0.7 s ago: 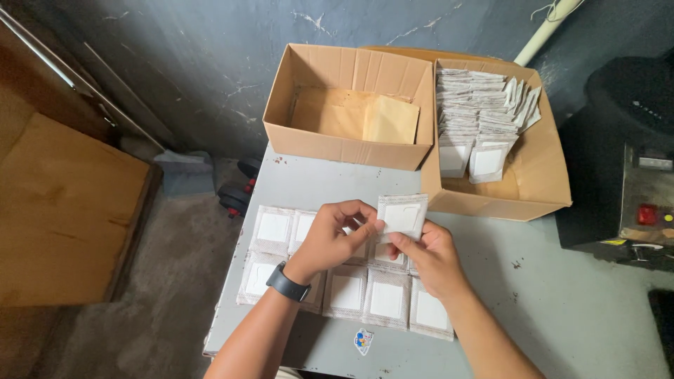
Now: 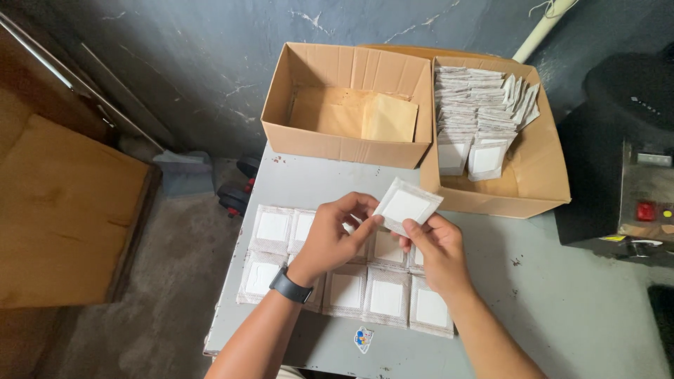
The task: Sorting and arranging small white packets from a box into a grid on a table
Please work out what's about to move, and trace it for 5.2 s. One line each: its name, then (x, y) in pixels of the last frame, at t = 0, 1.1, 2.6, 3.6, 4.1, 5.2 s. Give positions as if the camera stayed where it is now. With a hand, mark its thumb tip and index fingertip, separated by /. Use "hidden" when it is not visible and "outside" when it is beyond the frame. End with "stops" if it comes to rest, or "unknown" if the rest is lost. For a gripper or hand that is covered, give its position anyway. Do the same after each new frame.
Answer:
small white packet: (406, 207) (399, 215) (382, 237) (356, 229) (351, 234) (351, 234)
left hand: (381, 218)/(379, 209) (392, 230)/(387, 219) (379, 239)/(361, 254) (354, 206)/(357, 210) (347, 206)/(352, 203) (276, 163)/(277, 174)
right hand: (403, 219)/(401, 228) (393, 226)/(398, 222) (394, 232)/(401, 260) (398, 224)/(396, 244) (405, 220)/(398, 246) (471, 204)/(463, 193)

